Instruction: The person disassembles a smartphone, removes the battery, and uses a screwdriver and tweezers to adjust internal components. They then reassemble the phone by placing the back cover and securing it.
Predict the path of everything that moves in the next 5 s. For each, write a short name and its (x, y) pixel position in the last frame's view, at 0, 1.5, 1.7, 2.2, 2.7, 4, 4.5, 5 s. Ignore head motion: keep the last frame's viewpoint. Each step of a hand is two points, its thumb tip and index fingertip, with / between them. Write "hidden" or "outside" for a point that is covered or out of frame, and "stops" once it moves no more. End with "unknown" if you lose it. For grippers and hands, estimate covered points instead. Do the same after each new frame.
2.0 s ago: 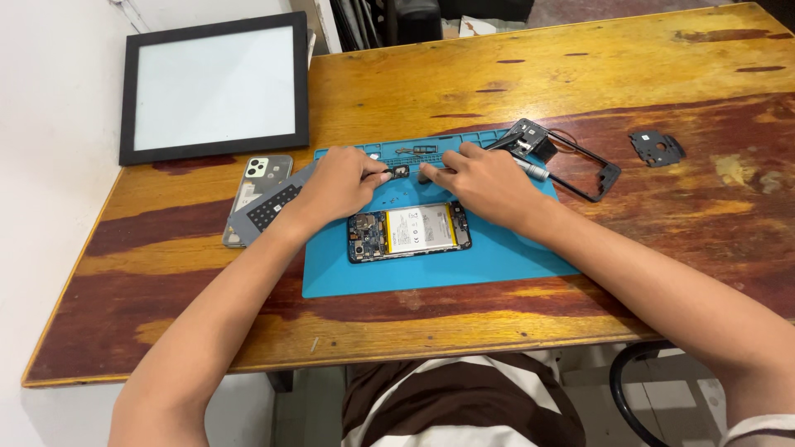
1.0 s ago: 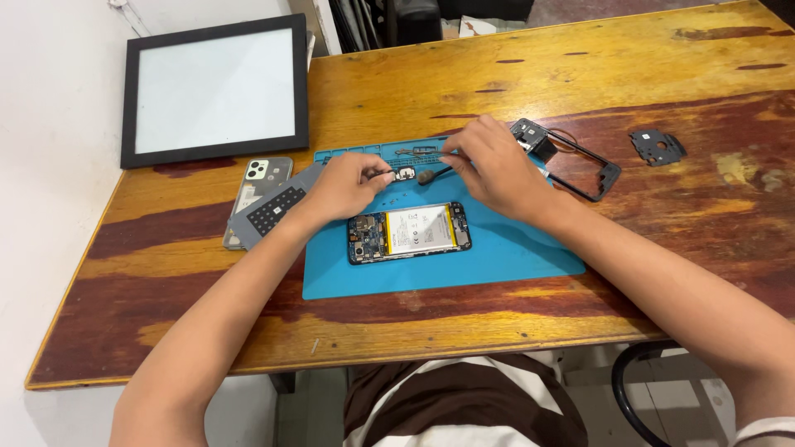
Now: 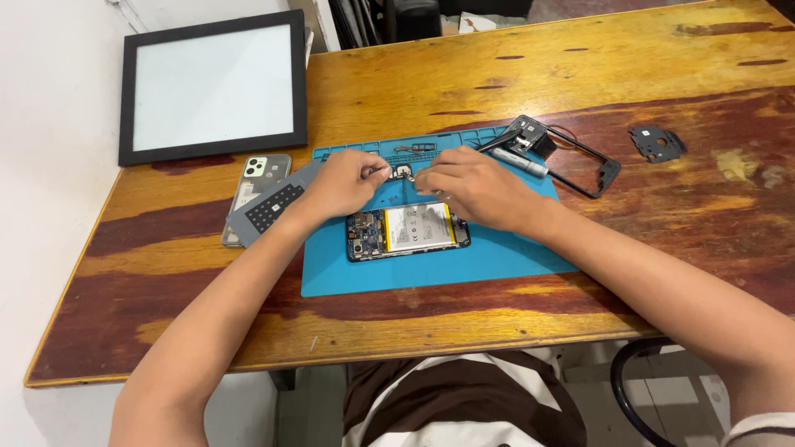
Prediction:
small black and silver phone speaker module: (399, 171) (398, 172) (397, 173) (407, 177) (367, 148) (374, 149) (376, 154) (376, 167)
flat metal pry tool: (435, 192) (454, 141) (424, 155) (438, 183) (428, 160) (416, 153) (416, 158) (416, 167)
left hand: (388, 174)/(389, 175) (387, 177)/(386, 180) (388, 175)/(388, 174) (400, 177)/(402, 183) (359, 150)/(358, 152) (370, 143)/(373, 161) (373, 153)/(370, 167) (370, 167)/(366, 177)
right hand: (442, 196)/(424, 188) (451, 137)/(442, 139) (443, 164)/(436, 153) (429, 193)/(415, 177) (404, 169)/(396, 155) (385, 157)/(389, 149) (401, 161)/(392, 154) (390, 175)/(389, 173)

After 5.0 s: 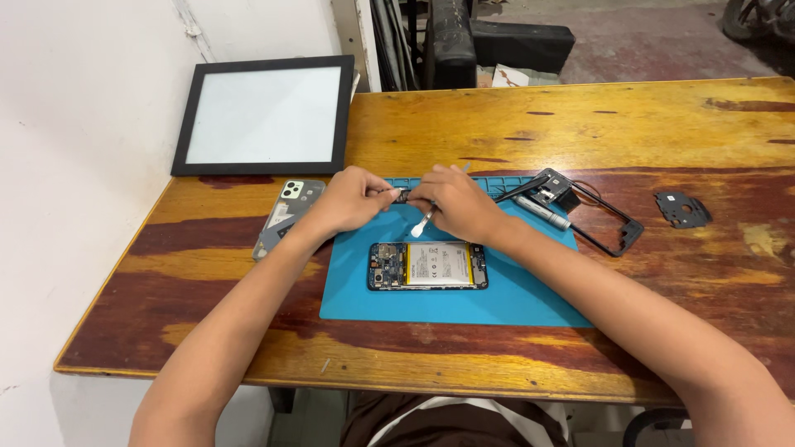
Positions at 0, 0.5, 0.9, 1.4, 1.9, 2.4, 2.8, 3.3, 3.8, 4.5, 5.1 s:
small black and silver phone speaker module: (402, 196) (401, 204) (401, 203) (403, 203) (401, 203) (404, 199) (401, 200) (397, 196) (387, 196) stops
flat metal pry tool: (441, 200) (437, 206) (435, 206) (437, 203) (436, 204) (434, 201) (433, 207) (429, 212) (440, 219) (436, 217) hidden
left hand: (396, 195)/(391, 204) (396, 203)/(391, 206) (399, 201)/(392, 210) (396, 203)/(391, 205) (396, 202)/(391, 206) (396, 199)/(387, 210) (395, 202)/(390, 203) (390, 195)/(387, 192) (375, 194)/(375, 193) stops
right hand: (415, 205)/(414, 203) (414, 212)/(412, 208) (412, 212)/(413, 208) (417, 208)/(418, 206) (411, 209)/(413, 206) (418, 214)/(423, 210) (413, 213)/(413, 208) (416, 208)/(415, 202) (404, 223)/(410, 210) (402, 221)/(400, 213) (392, 239)/(393, 221)

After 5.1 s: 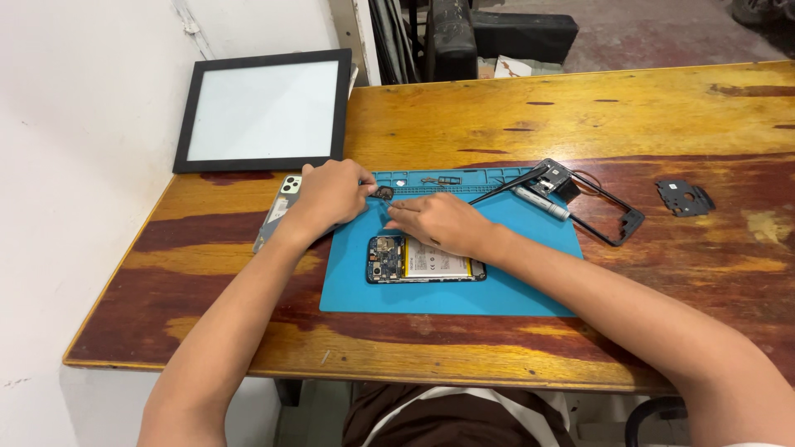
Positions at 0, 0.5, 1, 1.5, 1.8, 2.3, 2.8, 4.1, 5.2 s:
small black and silver phone speaker module: (383, 192) (381, 193) (386, 198) (396, 200) (395, 200) (395, 199) (393, 197) (402, 185) (407, 183)
flat metal pry tool: hidden hidden hidden (458, 158) (435, 170) (436, 168) (432, 171) (437, 170) (439, 171)
left hand: (369, 191)/(371, 192) (371, 188)/(370, 187) (382, 195)/(379, 197) (386, 195)/(385, 196) (385, 195)/(384, 196) (384, 194)/(384, 196) (383, 193)/(386, 194) (394, 184)/(391, 188) (397, 181)/(395, 180)
right hand: (391, 234)/(391, 215) (393, 235)/(391, 213) (391, 216)/(400, 200) (417, 160)/(424, 178) (412, 186)/(409, 178) (415, 177)/(415, 180) (417, 171)/(413, 177) (410, 188)/(412, 188) (416, 188)/(404, 177)

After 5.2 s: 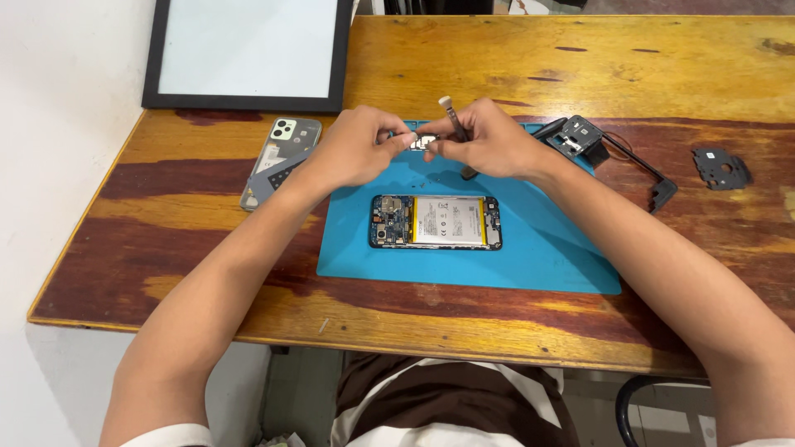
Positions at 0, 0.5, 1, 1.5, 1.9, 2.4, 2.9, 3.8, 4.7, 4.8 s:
small black and silver phone speaker module: (422, 142) (421, 142) (418, 146) (414, 145) (411, 143) (362, 129) (391, 121) (413, 147) stops
flat metal pry tool: (460, 130) (457, 130) (452, 132) (446, 135) (440, 136) (448, 145) (532, 141) (572, 123) stops
small dark cleaning brush: (470, 173) (470, 173) (470, 173) (470, 173) (485, 170) (502, 166) (518, 163) (554, 134) stops
left hand: (412, 140)/(408, 137) (412, 138)/(407, 136) (406, 140)/(396, 150) (405, 140)/(395, 153) (401, 136)/(390, 149) (351, 122)/(347, 133) (380, 123)/(381, 118) (398, 143)/(401, 137) (405, 152)/(407, 143) (403, 155)/(406, 147)
right hand: (433, 148)/(418, 135) (428, 149)/(417, 137) (432, 139)/(437, 152) (431, 146)/(433, 144) (437, 148)/(434, 137) (449, 162)/(446, 154) (545, 164)/(538, 151) (584, 149)/(578, 134) stops

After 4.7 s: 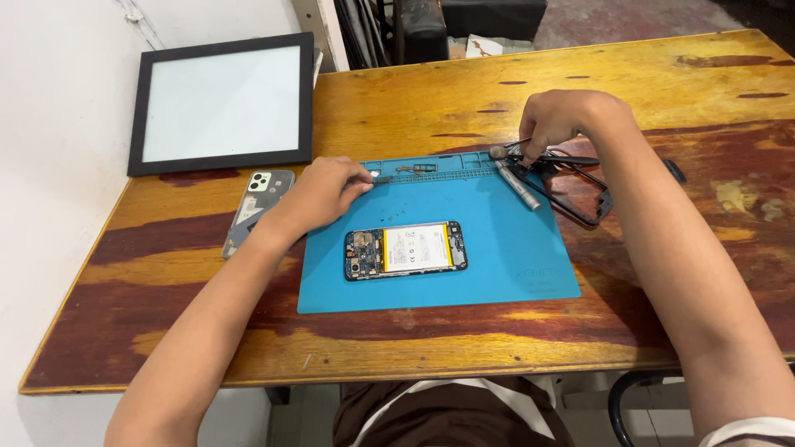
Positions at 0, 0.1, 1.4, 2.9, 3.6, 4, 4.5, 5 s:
small black and silver phone speaker module: (378, 180) (377, 181) (381, 214) (395, 208) (443, 184) (460, 179) (414, 194) (406, 191)
flat metal pry tool: (520, 142) (520, 142) (523, 141) (522, 142) (521, 144) (523, 144) (520, 148) (464, 181)
left hand: (368, 187)/(371, 179) (367, 190)/(370, 182) (368, 222)/(371, 211) (380, 210)/(387, 198) (429, 194)/(426, 184) (448, 187)/(443, 177) (396, 202)/(393, 195) (388, 189)/(391, 188)
right hand: (531, 164)/(528, 150) (532, 164)/(529, 152) (532, 162)/(530, 151) (530, 162)/(532, 149) (529, 165)/(533, 153) (530, 164)/(534, 150) (525, 166)/(529, 154) (455, 209)/(450, 178)

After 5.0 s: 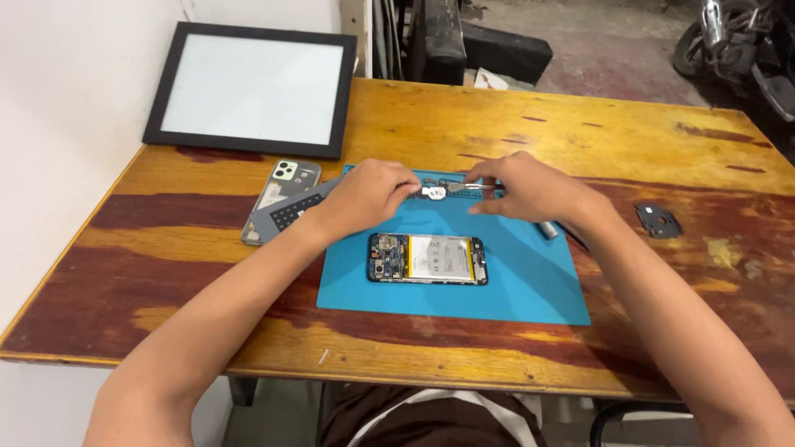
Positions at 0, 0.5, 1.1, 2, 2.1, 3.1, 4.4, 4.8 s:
small black and silver phone speaker module: (431, 191) (442, 180) (432, 182) (417, 190) (419, 191) (418, 192) (406, 185) (406, 185)
flat metal pry tool: (487, 186) (470, 169) (460, 173) (469, 187) (469, 187) (465, 186) (507, 185) (501, 191)
left hand: (414, 188)/(416, 188) (427, 189)/(429, 188) (415, 186)/(414, 186) (410, 180)/(407, 176) (417, 182)/(411, 180) (409, 196)/(406, 189) outside/(621, 427) (458, 268)/(473, 233)
right hand: (477, 213)/(473, 183) (441, 185)/(452, 180) (443, 172)/(455, 184) (457, 200)/(461, 191) (457, 200)/(462, 191) (446, 203)/(453, 188) (494, 201)/(488, 170) (511, 199)/(487, 182)

